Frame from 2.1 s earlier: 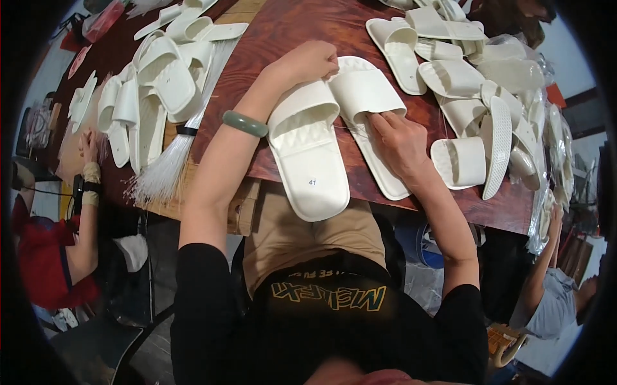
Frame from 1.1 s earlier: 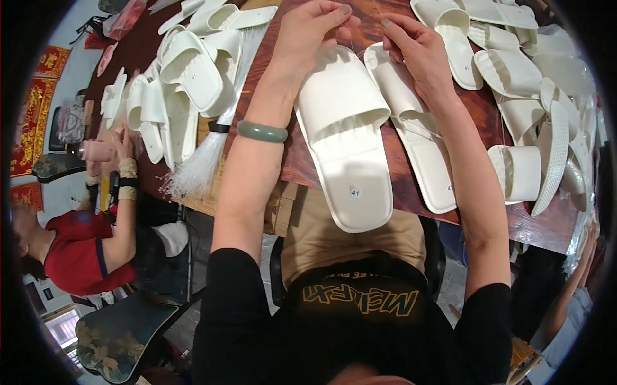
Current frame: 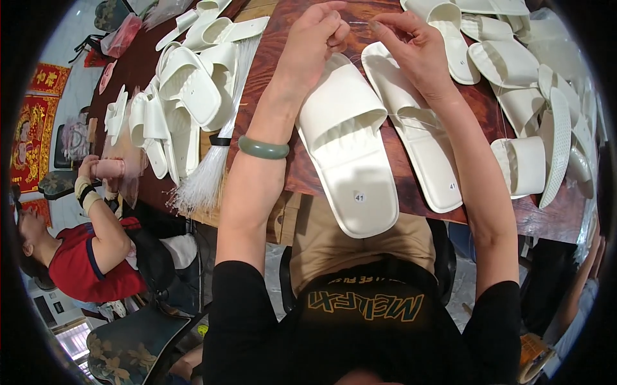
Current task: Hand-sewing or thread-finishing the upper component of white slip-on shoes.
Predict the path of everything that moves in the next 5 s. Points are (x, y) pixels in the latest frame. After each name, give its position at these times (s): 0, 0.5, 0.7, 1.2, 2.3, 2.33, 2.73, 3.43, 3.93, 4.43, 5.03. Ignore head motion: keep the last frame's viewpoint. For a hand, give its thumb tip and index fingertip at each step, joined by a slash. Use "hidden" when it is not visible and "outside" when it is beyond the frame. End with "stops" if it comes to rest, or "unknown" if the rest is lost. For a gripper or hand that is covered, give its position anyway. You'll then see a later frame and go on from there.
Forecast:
white slipper: (347, 144) (347, 144) (347, 144) (347, 144) (347, 144) (347, 144) (347, 144) (347, 144) (339, 137) (201, 62) (136, 99)
white slipper: (413, 125) (413, 125) (413, 125) (413, 125) (413, 125) (413, 125) (413, 125) (413, 125) (413, 125) (240, 45) (142, 76)
left hand: (341, 13)/(348, 10) (343, 18)/(346, 10) (348, 21)/(352, 12) stops
right hand: (373, 29)/(372, 22) (373, 30)/(373, 26) (372, 34)/(372, 28) (373, 33)/(373, 28) (375, 35)/(373, 32) (375, 35)/(373, 32) (370, 39)/(368, 33) outside/(386, 9) (395, 26)/(387, 30) (407, 28)/(397, 34) (370, 45)/(375, 45)

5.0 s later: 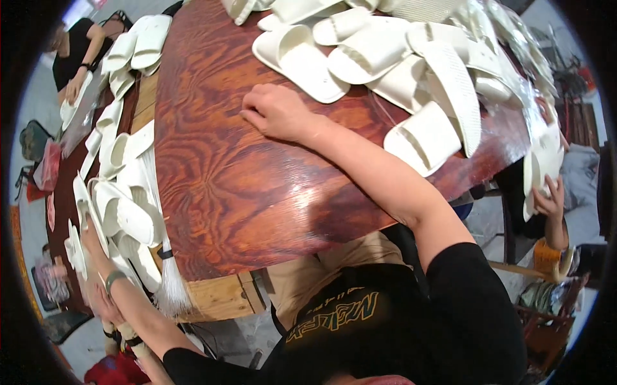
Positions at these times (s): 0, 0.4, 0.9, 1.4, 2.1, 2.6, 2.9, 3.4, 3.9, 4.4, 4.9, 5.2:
white slipper: (424, 138) (424, 138) (423, 147) (361, 165) (224, 180) (229, 181) (211, 204) (230, 176) (251, 192) (256, 202) stops
white slipper: (373, 51) (373, 51) (373, 51) (373, 51) (373, 51) (257, 91) (261, 110) (261, 110) (303, 155) (298, 166) stops
white slipper: (455, 93) (455, 93) (443, 103) (435, 150) (402, 110) (393, 118) stops
clear plastic bags: hidden hidden hidden hidden hidden hidden hidden hidden hidden (580, 158) (580, 158) (491, 120)
left hand: (94, 226)/(93, 230) (114, 218)/(96, 204) (420, 185)/(394, 136) (333, 190)/(365, 160) (173, 178)/(171, 158) (202, 182)/(193, 183) (188, 211)/(186, 212) (205, 184)/(185, 175) (225, 194)/(201, 172) (254, 321)/(190, 248) (451, 276)/(465, 231) (535, 330)/(576, 251)
right hand: (246, 109)/(250, 106) (274, 159)/(262, 148) (455, 121)/(457, 96) (444, 172)/(427, 154) (419, 132)/(422, 106) (255, 102)/(278, 99) (308, 195)/(298, 185) (296, 82)/(272, 65) (320, 129)/(310, 120) (265, 285)/(262, 279) (540, 279)/(531, 279) (555, 237)/(565, 231)

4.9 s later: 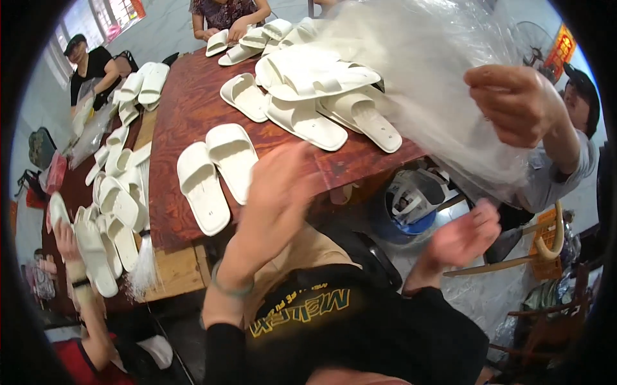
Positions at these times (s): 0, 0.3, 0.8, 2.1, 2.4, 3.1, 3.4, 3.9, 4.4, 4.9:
clear plastic bags: (439, 91) (365, 100) (176, 151) (82, 233) stops
thin clear plastic thread: hidden hidden hidden hidden (241, 240) (258, 218) (248, 220) (237, 202) (227, 176) (225, 166)
left hand: (322, 192)/(311, 145) (448, 231)/(413, 111) (107, 211)/(131, 167) (246, 201)/(270, 203) (207, 195)/(224, 192) (206, 171)/(215, 182) (182, 142)/(181, 156) (201, 143)/(197, 144) (203, 116)/(204, 117) (223, 115)/(226, 119)
right hand: (481, 224)/(471, 228) (508, 200)/(517, 188) (258, 167)/(239, 165) (258, 187)/(248, 175) (273, 239)/(263, 234) (220, 188)/(222, 199) (215, 186)/(218, 196) (222, 184)/(223, 193) (264, 193)/(244, 180) (246, 210)/(230, 200)

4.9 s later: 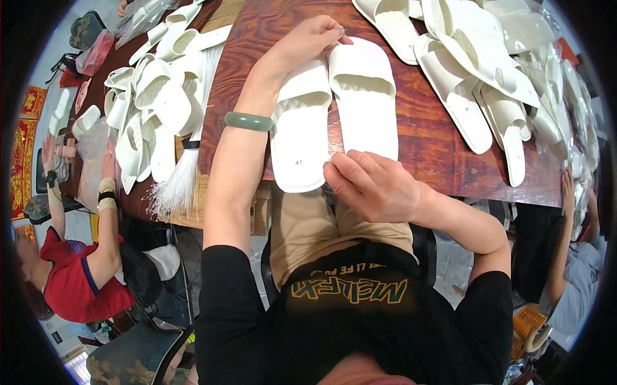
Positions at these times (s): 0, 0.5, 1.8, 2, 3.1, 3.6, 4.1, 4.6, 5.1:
thin clear plastic thread: (334, 104) (332, 95) hidden hidden (353, 36) (345, 35) (352, 33) stops
left hand: (345, 31)/(344, 36) (342, 32)/(341, 38) (323, 20)/(330, 21) (344, 12)/(351, 15) (350, 29)/(352, 29) (341, 29)/(342, 35) (348, 29)/(348, 32) stops
right hand: (349, 182)/(335, 164) (367, 130)/(357, 115) (333, 33)/(329, 30) (361, 38)/(352, 29) (355, 35)/(351, 39) (351, 38)/(350, 42) (357, 38)/(355, 38) stops

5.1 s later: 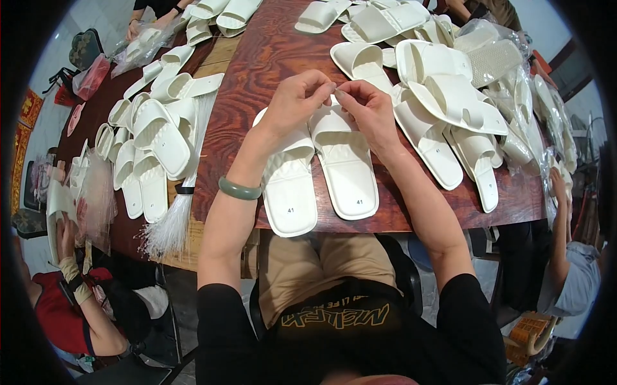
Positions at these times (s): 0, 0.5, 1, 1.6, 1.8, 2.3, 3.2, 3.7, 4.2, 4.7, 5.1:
white slipper: (287, 176) (287, 176) (287, 176) (287, 176) (287, 176) (279, 139) (269, 140) (235, 138) (239, 124) (240, 100) (131, 82)
white slipper: (344, 160) (344, 160) (344, 160) (344, 160) (344, 160) (344, 160) (344, 160) (333, 151) (298, 136) (291, 124) (141, 85)
thin clear plastic thread: (335, 90) (335, 89) (334, 93) (334, 95) (336, 94) (294, 84) hidden hidden hidden hidden hidden
left hand: (332, 86)/(330, 92) (334, 87)/(332, 93) (333, 90)/(332, 94) (333, 91)/(331, 94) (333, 91)/(331, 94) (212, 44)/(216, 39) outside (260, 151)/(223, 149) (279, 115)/(263, 116) (249, 112)/(246, 116) (118, 83)/(120, 91)
right hand: (337, 93)/(337, 93) (338, 95)/(337, 94) (339, 97)/(336, 94) (339, 99)/(337, 96) (338, 99)/(337, 96) (343, 94)/(340, 94) (329, 88)/(327, 84) (323, 108)/(326, 94) (321, 109)/(324, 91) (323, 100)/(327, 91) (327, 107)/(333, 99)

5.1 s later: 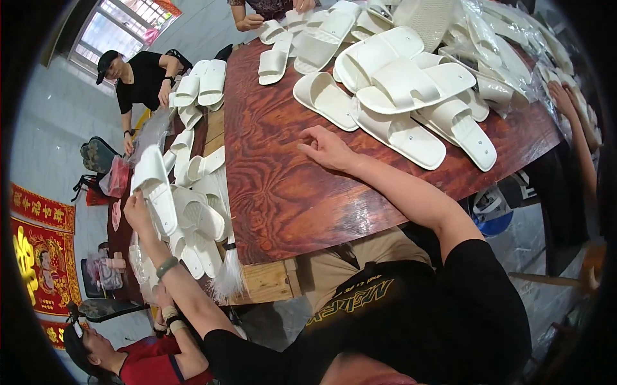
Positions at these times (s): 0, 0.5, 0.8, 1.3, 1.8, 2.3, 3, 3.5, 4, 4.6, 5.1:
white slipper: (148, 188) (156, 218) hidden hidden hidden hidden hidden hidden hidden hidden hidden
white slipper: (157, 191) (163, 218) hidden hidden hidden hidden hidden hidden hidden hidden hidden
white slipper with notched strap: (416, 87) (416, 87) (406, 84) (392, 85) (303, 192) (269, 220) stops
white slipper with notched strap: (378, 56) (378, 56) (378, 56) (369, 53) (323, 141) (300, 194) stops
thin clear plastic thread: hidden hidden hidden hidden hidden hidden (316, 268) (312, 239) (337, 241) (331, 196) (353, 245)
left hand: (138, 194)/(143, 199) (157, 221)/(160, 226) (186, 262)/(201, 251) (279, 256)/(291, 250) (317, 214)/(305, 200) (267, 282)/(258, 222) (317, 278)/(330, 280) (281, 213)/(295, 208) (282, 201)/(294, 195) (297, 190)/(311, 188) (233, 189)/(235, 199)
right hand: (300, 148)/(304, 137) (297, 153)/(288, 141) (415, 49)/(412, 44) (377, 67)/(372, 64) (311, 160)/(307, 146) (321, 249)/(302, 231) (288, 205)/(292, 198) (313, 225)/(286, 219) (323, 233)/(302, 233) (338, 180)/(333, 177) (356, 190)/(365, 196)

